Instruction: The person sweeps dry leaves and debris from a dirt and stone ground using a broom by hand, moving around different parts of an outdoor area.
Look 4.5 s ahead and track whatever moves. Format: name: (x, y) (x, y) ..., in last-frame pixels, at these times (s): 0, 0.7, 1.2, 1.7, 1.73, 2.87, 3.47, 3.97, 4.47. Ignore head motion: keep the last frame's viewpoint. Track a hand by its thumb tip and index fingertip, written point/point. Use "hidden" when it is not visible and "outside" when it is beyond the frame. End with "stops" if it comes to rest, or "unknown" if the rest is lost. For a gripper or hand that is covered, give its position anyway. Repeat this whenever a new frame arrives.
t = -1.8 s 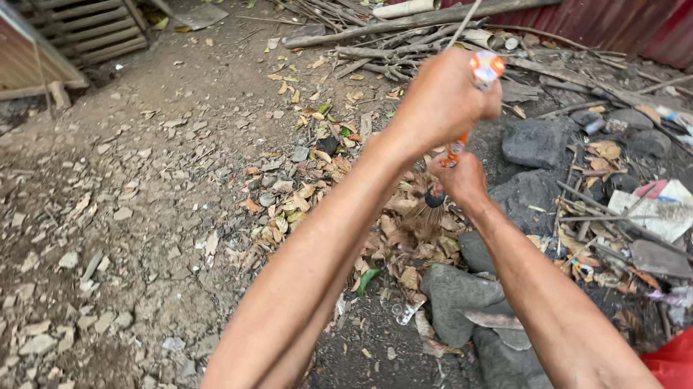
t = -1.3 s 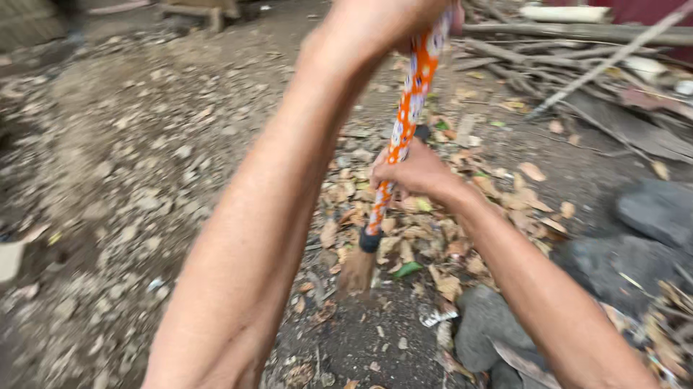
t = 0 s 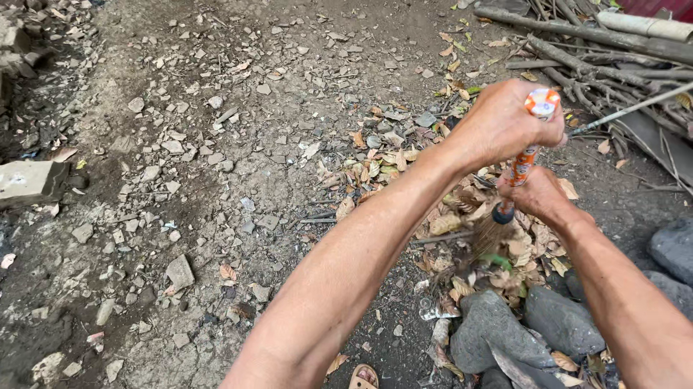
broom with orange floral handle: (518, 175) (429, 163) (489, 160) (460, 100) (450, 105) (362, 192) (381, 264) (363, 122) (384, 127)
pile of dry leaves: (476, 221) (479, 206) (469, 206) (451, 202) (450, 203) (460, 264) (421, 319) (391, 218) (448, 147)
left hand: (557, 131)/(549, 131) (483, 140)/(482, 130) (505, 138)/(504, 132) outside outside/(530, 4) unknown
right hand: (502, 190)/(504, 190) (386, 175)/(395, 157) (482, 172)/(487, 171) (435, 127)/(435, 127) (424, 130)/(423, 127) (332, 226)/(334, 224) (389, 253)/(389, 249) (356, 144)/(356, 139) (378, 140)/(384, 146)

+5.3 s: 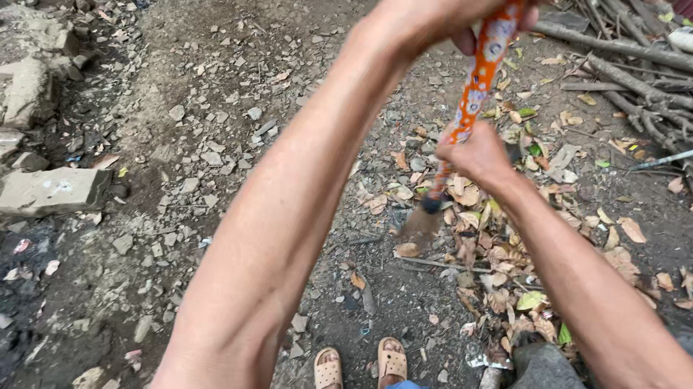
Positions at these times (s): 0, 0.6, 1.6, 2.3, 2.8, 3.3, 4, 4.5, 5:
broom with orange floral handle: (463, 124) (495, 169) (477, 81) (570, 21) (479, 31) (519, 8) (524, 18) outside outside
pile of dry leaves: (504, 232) (479, 243) (518, 141) (553, 142) (520, 102) (490, 84) (541, 76) (542, 30) (540, 17)
left hand: (539, 3)/(513, 32) (477, 130)/(484, 125) (503, 39)/(500, 37) unknown
right hand: (440, 155)/(442, 152) (495, 188)/(501, 181) (455, 110)/(459, 113) (551, 45)/(555, 51) (459, 56)/(467, 54) (515, 54)/(515, 57) (492, 49)/(502, 46) (588, 14)/(595, 20) (573, 15)/(573, 16)

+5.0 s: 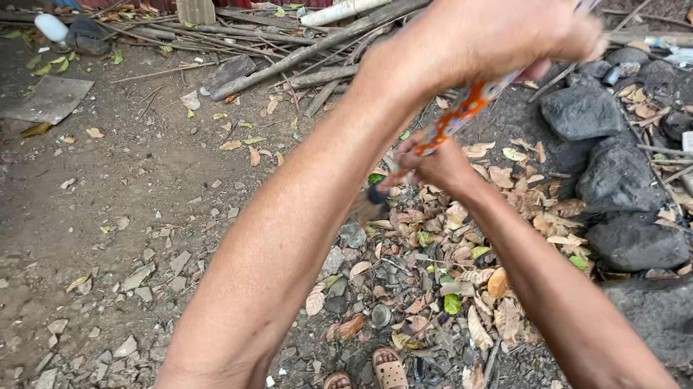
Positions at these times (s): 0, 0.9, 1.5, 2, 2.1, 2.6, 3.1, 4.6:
broom with orange floral handle: (444, 130) (549, 136) (660, 208) outside outside outside outside outside
pile of dry leaves: (460, 243) (477, 259) (537, 243) (564, 240) (576, 244) (576, 289) (579, 290) outside
left hand: (587, 53)/(569, 51) outside/(654, 32) outside outside outside outside outside outside
right hand: (401, 162)/(401, 162) (519, 161)/(523, 159) (601, 224)/(600, 225) (622, 176)/(623, 172) (648, 173)/(648, 167) outside outside outside

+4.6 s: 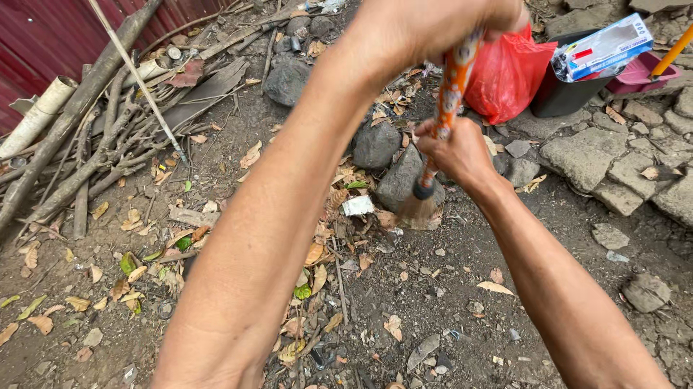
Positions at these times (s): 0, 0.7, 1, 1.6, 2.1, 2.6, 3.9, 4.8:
broom with orange floral handle: (446, 119) (421, 135) (457, 100) (573, 210) (614, 137) (550, 183) outside outside
pile of dry leaves: (314, 238) (265, 211) (319, 225) (334, 186) stops
left hand: (502, 38)/(482, 47) (481, 95)/(489, 78) (563, 2)/(545, 12) (668, 185)/(652, 175) outside (635, 166)/(626, 142) outside outside
right hand: (421, 145)/(420, 140) (383, 153)/(385, 148) (426, 128)/(428, 130) (510, 214)/(508, 216) (538, 164)/(538, 158) (491, 191)/(488, 186) outside outside

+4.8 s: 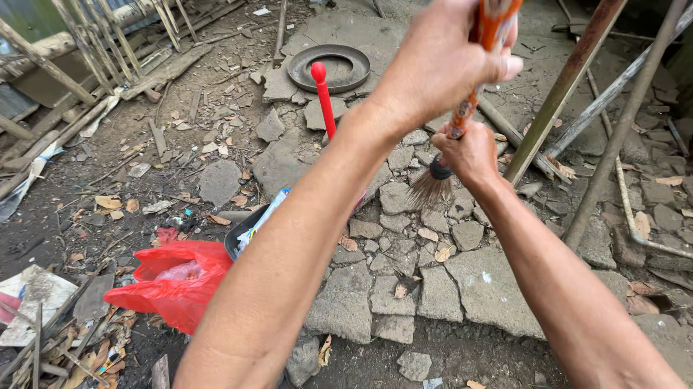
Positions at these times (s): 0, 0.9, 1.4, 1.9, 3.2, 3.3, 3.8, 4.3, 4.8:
broom with orange floral handle: (463, 113) (526, 126) (516, 174) (526, 177) (427, 177) (432, 172) (419, 178) (405, 193) (413, 191)
left hand: (517, 68)/(502, 46) (603, 48)/(583, 48) (576, 138)/(573, 137) (601, 81)/(577, 102) (468, 154)/(465, 141) (478, 161)/(478, 149) (461, 79)/(440, 92) (449, 145)/(456, 136) (454, 140)/(449, 131)
right hand: (438, 140)/(440, 141) (485, 156)/(486, 161) (473, 211)/(474, 214) (486, 198)/(487, 200) (402, 201)/(410, 204) (404, 197)/(405, 201) (395, 212)/(396, 215) (366, 230)/(367, 231) (376, 222)/(380, 223)

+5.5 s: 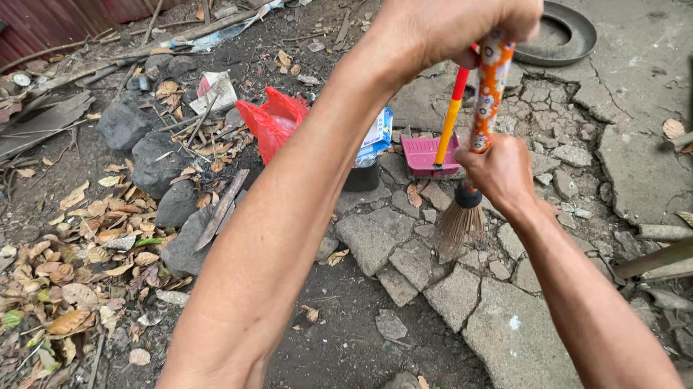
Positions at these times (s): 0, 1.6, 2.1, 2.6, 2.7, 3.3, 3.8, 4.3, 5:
broom with orange floral handle: (483, 130) (437, 108) (492, 143) (487, 124) (517, 121) (435, 111) (456, 103) (413, 116) (307, 200)
left hand: (527, 30)/(504, 40) (507, 5)/(489, 15) (515, 129)/(509, 119) (501, 115)/(504, 115) (495, 125)/(510, 123) outside/(462, 16) (456, 107)/(460, 101) (446, 19)/(442, 12) (293, 209)/(287, 197)
right hand: (463, 156)/(467, 159) (409, 139)/(415, 145) (454, 193)/(461, 201) (438, 155)/(438, 153) (416, 164)/(415, 157) (415, 150)/(421, 152) (404, 166)/(405, 165) (387, 153)/(394, 155) (287, 238)/(289, 240)

